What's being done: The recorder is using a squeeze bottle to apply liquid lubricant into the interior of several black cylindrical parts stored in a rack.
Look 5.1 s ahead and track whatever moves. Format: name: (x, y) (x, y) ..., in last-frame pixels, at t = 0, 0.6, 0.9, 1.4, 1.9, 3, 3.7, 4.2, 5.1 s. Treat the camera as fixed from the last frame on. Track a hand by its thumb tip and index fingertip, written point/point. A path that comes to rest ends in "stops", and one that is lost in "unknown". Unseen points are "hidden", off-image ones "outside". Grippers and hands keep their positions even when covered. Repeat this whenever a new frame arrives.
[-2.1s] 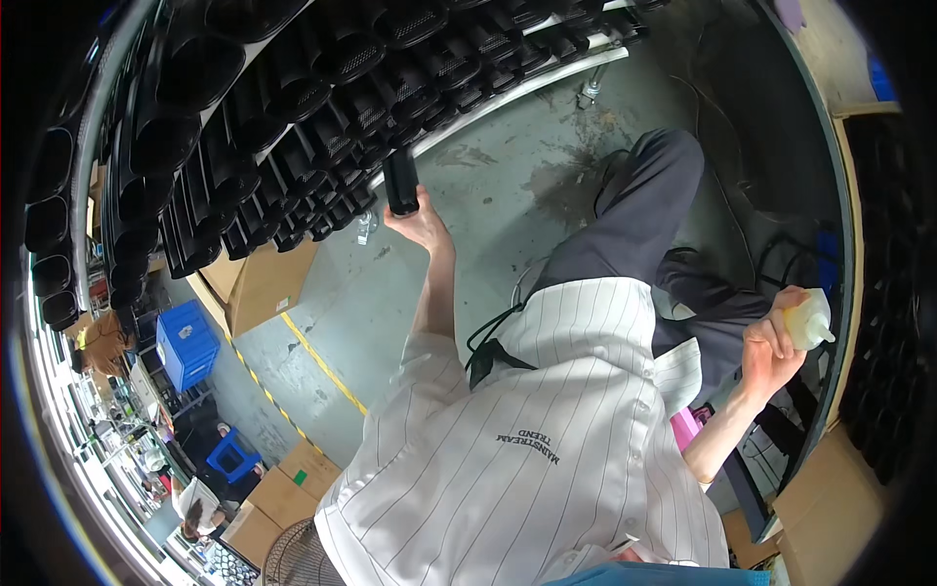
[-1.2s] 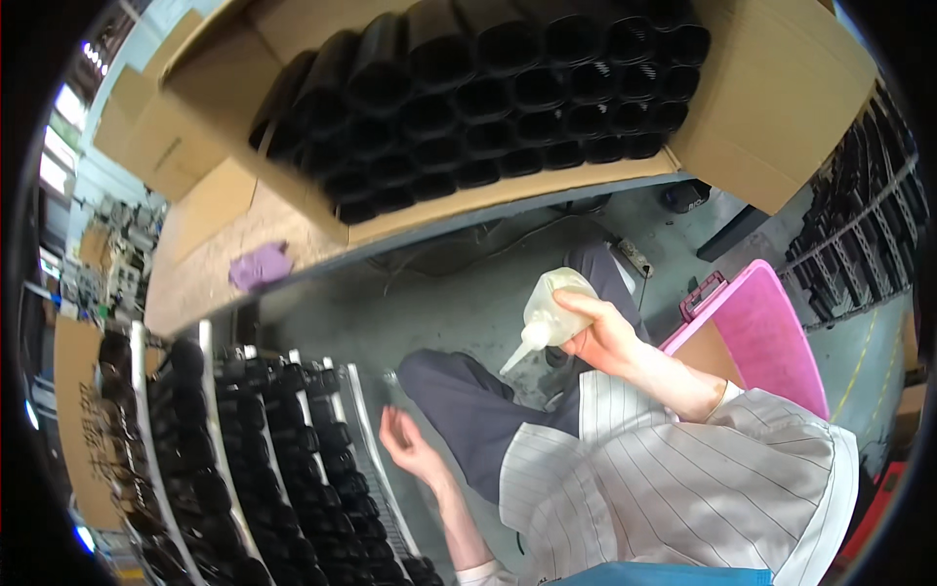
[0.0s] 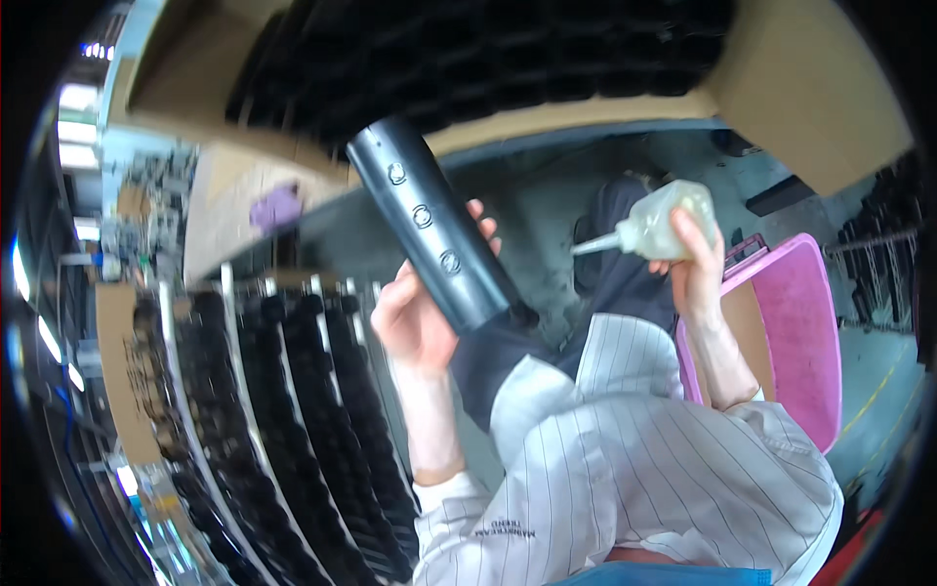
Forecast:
translucent squeeze bottle with nozzle: (666, 223) (596, 250) (601, 242) (593, 239) (571, 234) (596, 198) (560, 218) (571, 218) (625, 263)
black cylindrical plastic shell: (432, 227) (414, 323) (481, 358) (511, 349) (500, 345) (486, 327) (497, 382) (489, 380) (475, 326)
left hand: (413, 275)/(437, 197) (407, 343)/(401, 290) (493, 355)/(446, 307) (509, 347)/(486, 296) (503, 343)/(489, 298) (449, 317)/(494, 279) (479, 330)/(574, 342) (482, 333)/(564, 353) (495, 346)/(433, 285)
right hand: (676, 220)/(667, 201) (601, 243)/(606, 212) (599, 236)/(607, 209) (592, 231)/(603, 208) (569, 231)/(581, 211) (603, 192)/(582, 178) (568, 211)/(545, 197) (574, 209)/(555, 195) (629, 258)/(642, 226)

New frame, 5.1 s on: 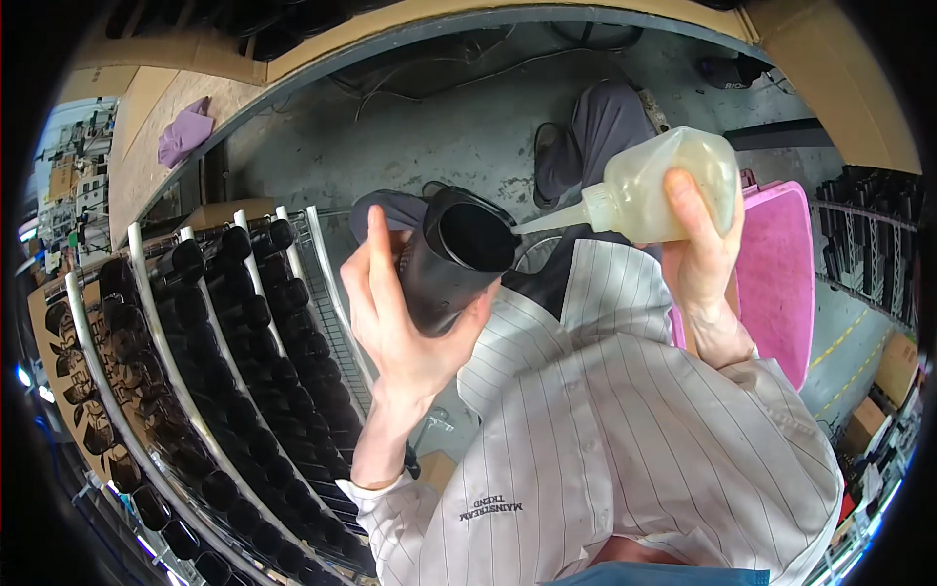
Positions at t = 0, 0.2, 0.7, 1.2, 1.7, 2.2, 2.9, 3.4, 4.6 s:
translucent squeeze bottle with nozzle: (662, 188) (631, 187) (643, 157) (626, 147) (621, 162) (624, 159) (589, 153) (638, 182) (563, 130)
black cylindrical plastic shell: (452, 261) (420, 229) (394, 226) (377, 184) (340, 284) (517, 302) (480, 258) (407, 212) (496, 361)
left hand: (478, 286)/(390, 206) (463, 255)/(378, 192) (428, 247)/(364, 191) (349, 273)/(351, 208) (372, 307)/(342, 209) (501, 275)/(467, 207) (460, 252)/(467, 200) (437, 264)/(410, 195) (475, 279)/(608, 327)
right hand: (673, 183)/(682, 145) (643, 181)/(623, 162) (654, 145)/(611, 135) (640, 133)/(608, 127) (632, 155)/(632, 121) (629, 149)/(634, 121) (590, 144)/(593, 125) (651, 155)/(620, 148) (575, 124)/(540, 106)

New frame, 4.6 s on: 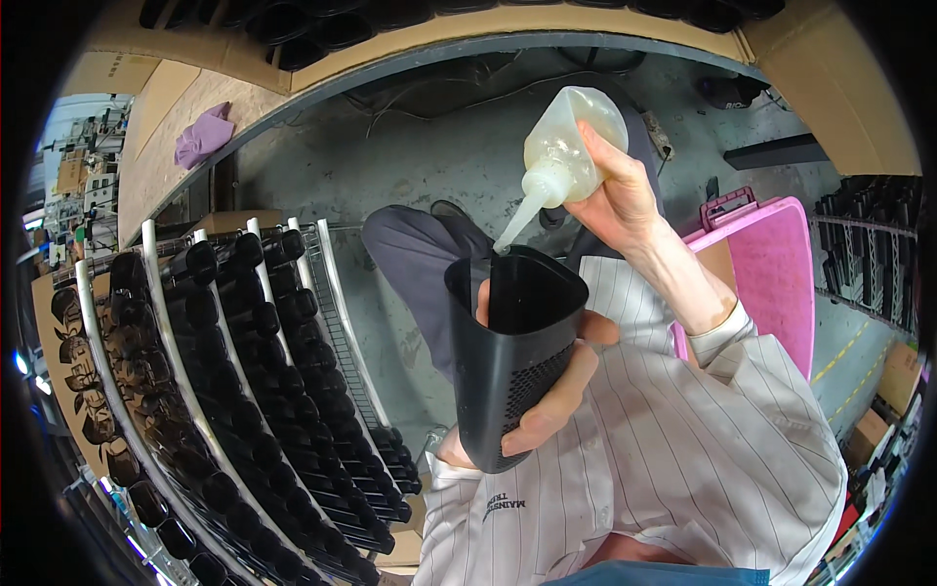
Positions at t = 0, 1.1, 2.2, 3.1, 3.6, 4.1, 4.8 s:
translucent squeeze bottle with nozzle: (572, 145) (624, 118) (623, 114) (664, 163) (654, 210) (588, 183) (561, 158)
black cylindrical plastic shell: (511, 356) (474, 345) (480, 351) (475, 324) (468, 268) (382, 300) (366, 342)
left hand: (491, 280)/(617, 321) (431, 268)/(568, 263) (426, 275)/(578, 275) (463, 347)/(481, 244) (486, 292)/(417, 220) (407, 318)/(350, 268) (403, 344)/(329, 322)
right hand: (584, 139)/(551, 122) (656, 111)/(613, 65) (632, 98)/(612, 65) (663, 150)/(675, 118) (654, 202)/(670, 179) (598, 175)/(571, 152) (559, 152)/(557, 132)

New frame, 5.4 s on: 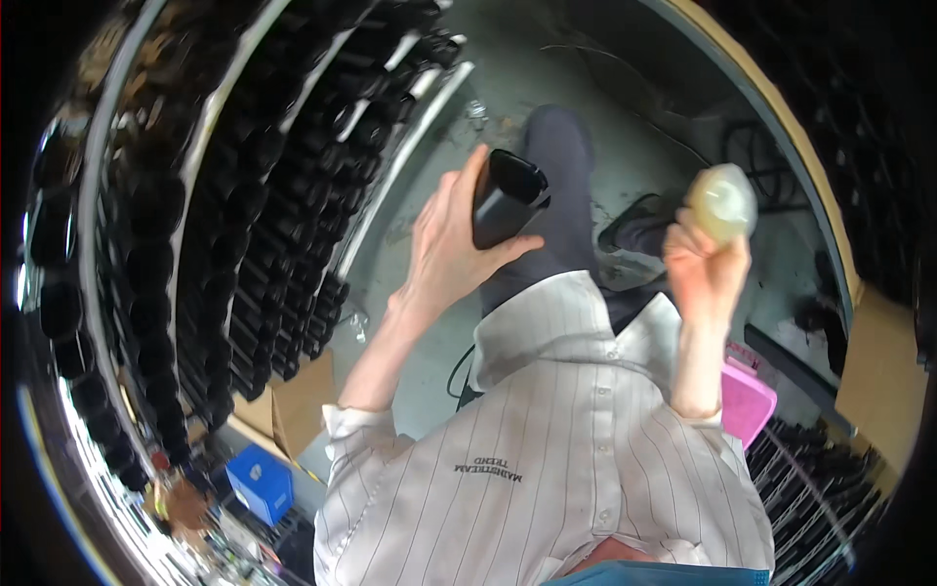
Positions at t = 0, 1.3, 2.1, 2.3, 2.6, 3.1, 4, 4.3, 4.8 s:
translucent squeeze bottle with nozzle: (722, 204) (739, 217) (720, 221) (718, 222) (731, 228) (735, 218) (715, 231) (748, 221) (772, 266)
black cylindrical plastic shell: (507, 198) (415, 229) (457, 233) (469, 236) (458, 210) (381, 244) hidden hidden hidden
left hand: (521, 234)/(495, 155) (433, 278)/(385, 268) (432, 310)/(401, 255) (428, 311)/(405, 251) (435, 285)/(406, 248) (399, 269)/(382, 280) (359, 246)/(369, 259) (407, 194)/(405, 194) unknown
right hand: (725, 217)/(708, 187) (753, 219)/(735, 190) (741, 228)/(720, 200) (739, 220)/(719, 200) (746, 223)/(731, 206) (744, 225)/(732, 195) (732, 230)/(720, 212) (735, 223)/(774, 211) (767, 258)/(790, 255)

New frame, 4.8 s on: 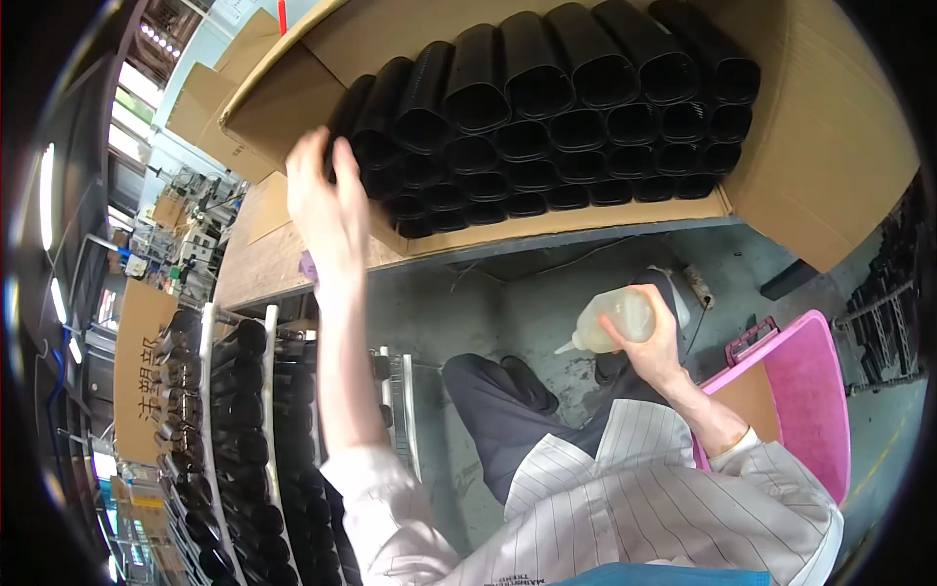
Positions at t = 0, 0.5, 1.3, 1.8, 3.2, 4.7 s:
translucent squeeze bottle with nozzle: (615, 321) (616, 320) (616, 312) (618, 326) (601, 320) (607, 285)
black cylindrical plastic shell: (347, 114) (354, 123) (447, 392) (468, 382) (546, 411) (518, 410)
left hand: (346, 148)/(325, 135) (372, 94)/(363, 122) (412, 409)/(448, 360) (431, 394)/(450, 352) (537, 414)/(521, 367) (469, 397)/(540, 364)
right hand: (604, 324)/(621, 295) (609, 322)/(622, 299) (614, 309)/(620, 287) (619, 322)/(620, 301) (600, 318)/(610, 299) (615, 273)/(602, 264)

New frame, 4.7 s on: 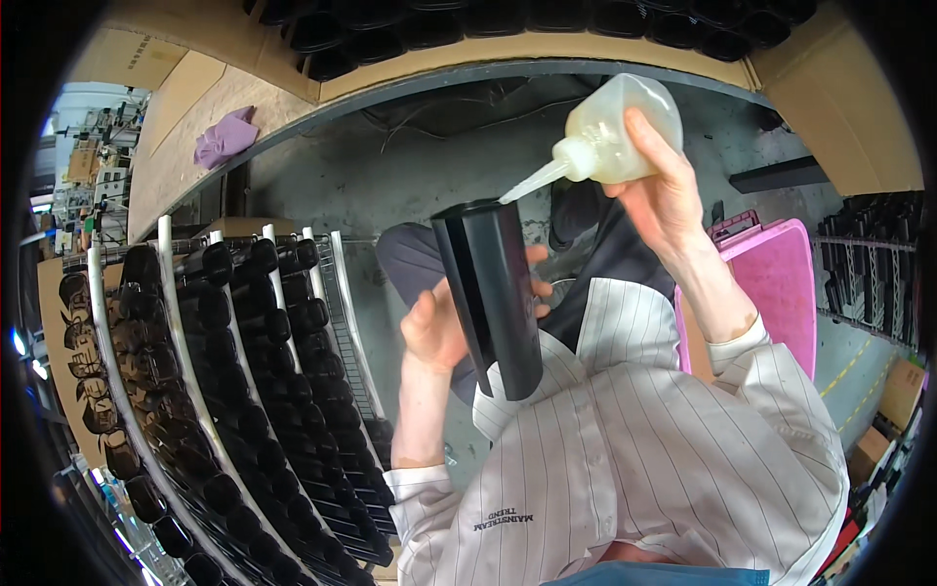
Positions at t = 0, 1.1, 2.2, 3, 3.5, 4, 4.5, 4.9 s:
translucent squeeze bottle with nozzle: (621, 132) (598, 164) (679, 214) (663, 189) (643, 193) (638, 207) (630, 197) (603, 180)
black cylindrical plastic shell: (489, 297) (504, 366) (482, 274) (433, 254) (452, 218) (420, 334) (536, 321) (524, 309)
left hand: (423, 288)/(518, 232) (471, 291)/(603, 350) (524, 312)/(449, 220) (455, 284)/(423, 225) (409, 301)/(414, 235) (465, 326)/(413, 252) (527, 303)/(505, 237) (516, 296)/(507, 236)
right hand: (640, 117)/(610, 104) (604, 159)/(570, 137) (687, 213)/(695, 176) (668, 189)/(626, 172) (658, 176)/(627, 169) (641, 202)/(655, 166) (639, 192)/(647, 160) (604, 176)/(613, 153)

